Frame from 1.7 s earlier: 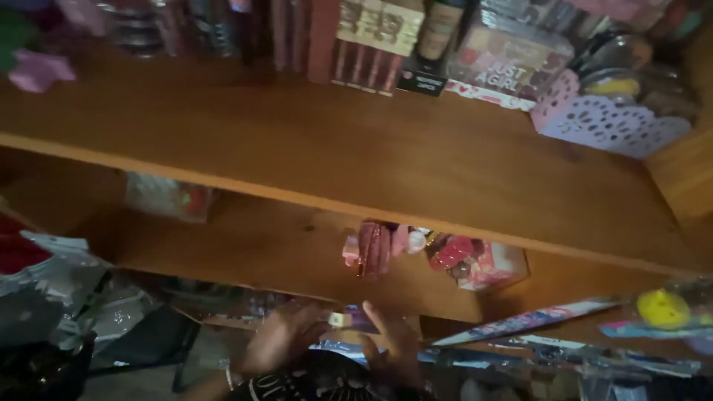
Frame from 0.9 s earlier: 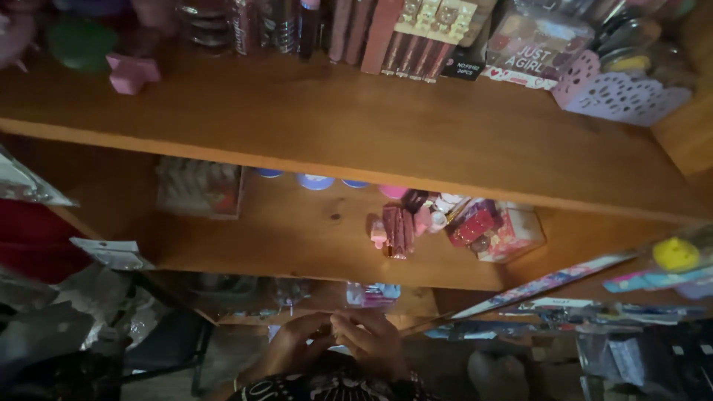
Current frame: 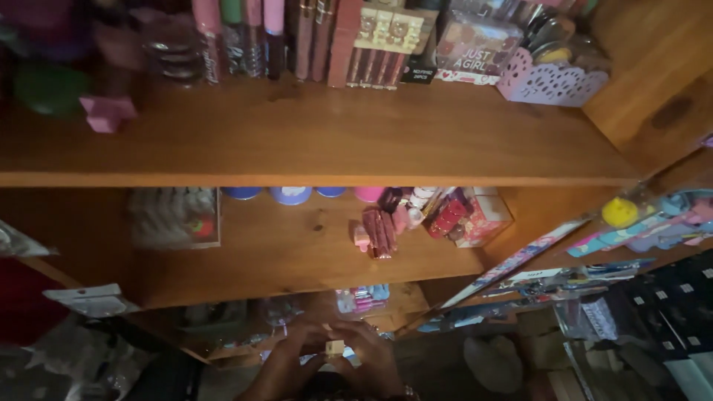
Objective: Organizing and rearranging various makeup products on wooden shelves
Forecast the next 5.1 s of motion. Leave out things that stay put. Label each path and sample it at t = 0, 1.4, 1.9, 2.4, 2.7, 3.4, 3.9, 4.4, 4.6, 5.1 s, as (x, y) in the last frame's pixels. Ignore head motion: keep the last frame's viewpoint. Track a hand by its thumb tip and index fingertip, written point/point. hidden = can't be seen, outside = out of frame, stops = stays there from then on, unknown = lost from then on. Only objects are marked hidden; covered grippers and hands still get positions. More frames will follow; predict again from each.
lip gloss with cream bear cap: (334, 348) (425, 56) (415, 59) (410, 64) (410, 62) (407, 71) stops
left hand: (328, 357)/(327, 338) (294, 250)/(296, 248) (296, 251)/(298, 250) (298, 252)/(299, 252) (297, 254)/(298, 251) (293, 255)/(294, 251) (294, 252)/(291, 251) (292, 252)/(288, 248) (325, 247)/(324, 243) (414, 200)/(419, 228)
right hand: (329, 354)/(330, 333) (417, 74)/(430, 79) (407, 79)/(418, 79) (401, 80)/(414, 84) (401, 79)/(412, 84) (489, 119)/(508, 106) (392, 319)/(391, 292) (408, 309)/(406, 280) (415, 305)/(408, 278) (427, 291)/(415, 273)

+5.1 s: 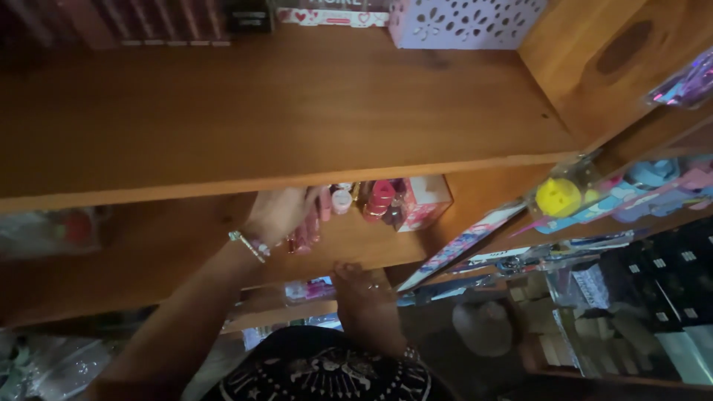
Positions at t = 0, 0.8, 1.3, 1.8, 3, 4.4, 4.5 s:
dark red lipstick with cream ornament: hidden hidden (282, 221) (309, 309) (235, 4) stops
left hand: (319, 186)/(323, 220) (327, 204)/(325, 216) (308, 212)/(312, 223) (310, 319)/(317, 295) (203, 246)/(218, 236) stops
right hand: (346, 289)/(332, 269) (347, 292)/(332, 277) (349, 291)/(330, 274) (322, 320)/(325, 289) outside (264, 39)/(273, 41) (276, 49)/(278, 12)

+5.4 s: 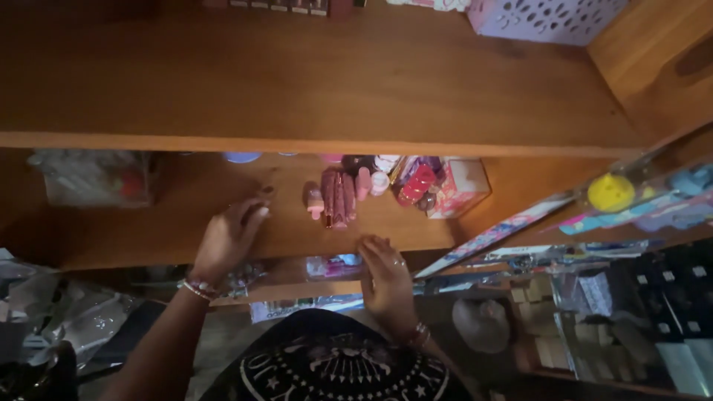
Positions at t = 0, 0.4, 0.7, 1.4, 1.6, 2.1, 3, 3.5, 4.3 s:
black lipstick box: hidden hidden hidden hidden hidden (318, 206) (447, 140) outside outside
left hand: (270, 209)/(265, 203) (277, 200)/(275, 189) (339, 173)/(337, 168) (355, 172)/(357, 209) (360, 146)/(368, 187) (331, 223)/(338, 210) (220, 213)/(232, 210) (202, 209)/(222, 201) (209, 212)/(227, 206)
right hand: (363, 265)/(358, 245) (373, 262)/(362, 242) (380, 259)/(366, 244) (386, 266)/(367, 249) (388, 268)/(365, 248) (378, 255)/(367, 246) (423, 147)/(444, 129) outside outside

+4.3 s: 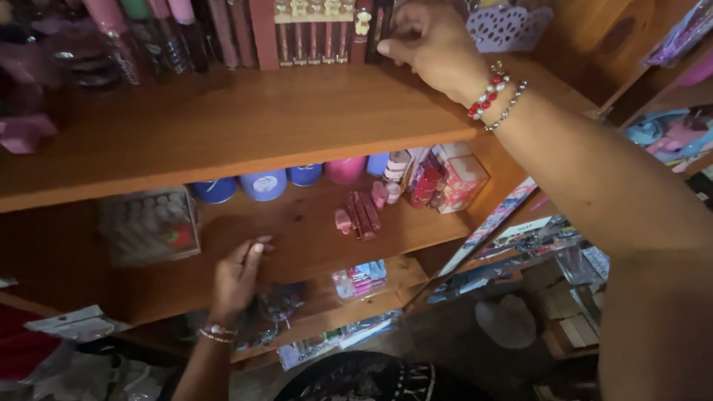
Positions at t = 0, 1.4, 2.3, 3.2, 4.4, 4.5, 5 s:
plastic-wrapped pink lip gloss tubes: (370, 213) (370, 213) (370, 213) (388, 230) (264, 176) (219, 145) (173, 105)
left hand: (258, 246)/(270, 239) (257, 246)/(260, 237) (262, 242)/(259, 235) (257, 241)/(252, 234) (276, 253)/(275, 244) stops
right hand: (381, 46)/(389, 43) (518, 51)/(499, 62) (384, 240)/(376, 219) (404, 255)/(399, 242) (286, 230)/(285, 213) (233, 184)/(221, 169) (189, 149)/(154, 138)

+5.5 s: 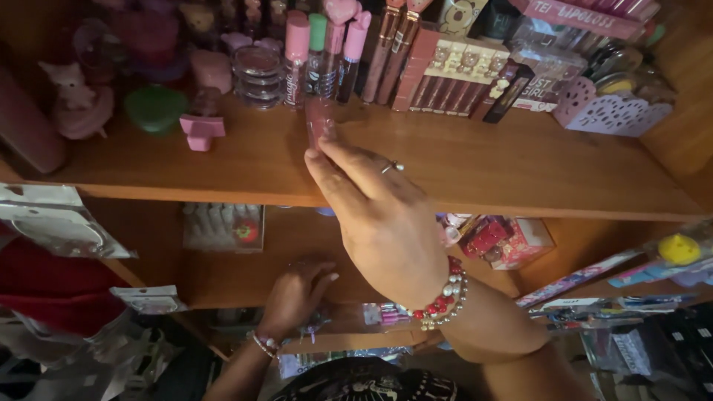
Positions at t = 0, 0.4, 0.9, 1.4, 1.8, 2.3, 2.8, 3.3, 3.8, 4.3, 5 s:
plastic-wrapped pink lip gloss tubes: (319, 121) (324, 119) (332, 135) stops
pink lip gloss tube with metallic cap: hidden hidden (414, 248) (414, 248) (414, 248) (414, 248) (418, 247) (422, 260) (433, 277) (432, 316) (419, 320)
left hand: (334, 276)/(334, 266) (334, 276)/(332, 267) (334, 275)/(334, 263) (333, 273)/(331, 263) (334, 269)/(326, 259) (340, 269)/(332, 254) (342, 270)/(332, 256) (344, 267)/(332, 255) (341, 270)/(334, 257) (414, 328)/(418, 309) (415, 347)/(411, 331)
right hand: (349, 182)/(313, 156) (336, 174)/(318, 146) (374, 315)/(365, 309) (413, 322)/(397, 324) (438, 309)/(424, 300) (423, 290)/(426, 263) (420, 294)/(426, 264) (426, 305)/(429, 279) (450, 305)/(446, 298) (472, 310)/(465, 305) (447, 314)/(447, 313)

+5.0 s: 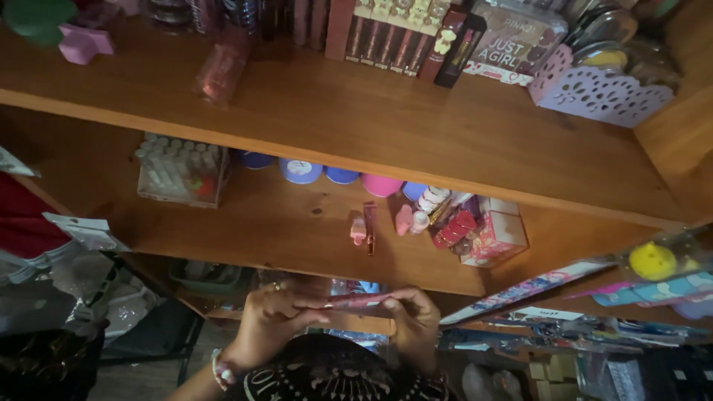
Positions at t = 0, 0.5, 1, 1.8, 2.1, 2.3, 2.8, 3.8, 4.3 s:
pink lip gloss tube with metallic cap: (356, 301) (310, 239) (281, 80) (269, 76) (265, 77) (267, 75) (275, 80) stops
dark lip gloss with pink cap: hidden (272, 0) (272, 0) (272, 0) (260, 13) (250, 59) (253, 67) (254, 64) (258, 57)
left hand: (328, 322)/(326, 305) (250, 327)/(248, 309) (255, 112)/(262, 123) (255, 107)/(264, 119) (256, 113)/(257, 119) (258, 110)/(257, 116) (204, 75)/(242, 82) (193, 38)/(228, 90) (226, 68)/(245, 68)
right hand: (390, 300)/(390, 299) (418, 262)/(412, 249) (410, 248)/(412, 237) stops

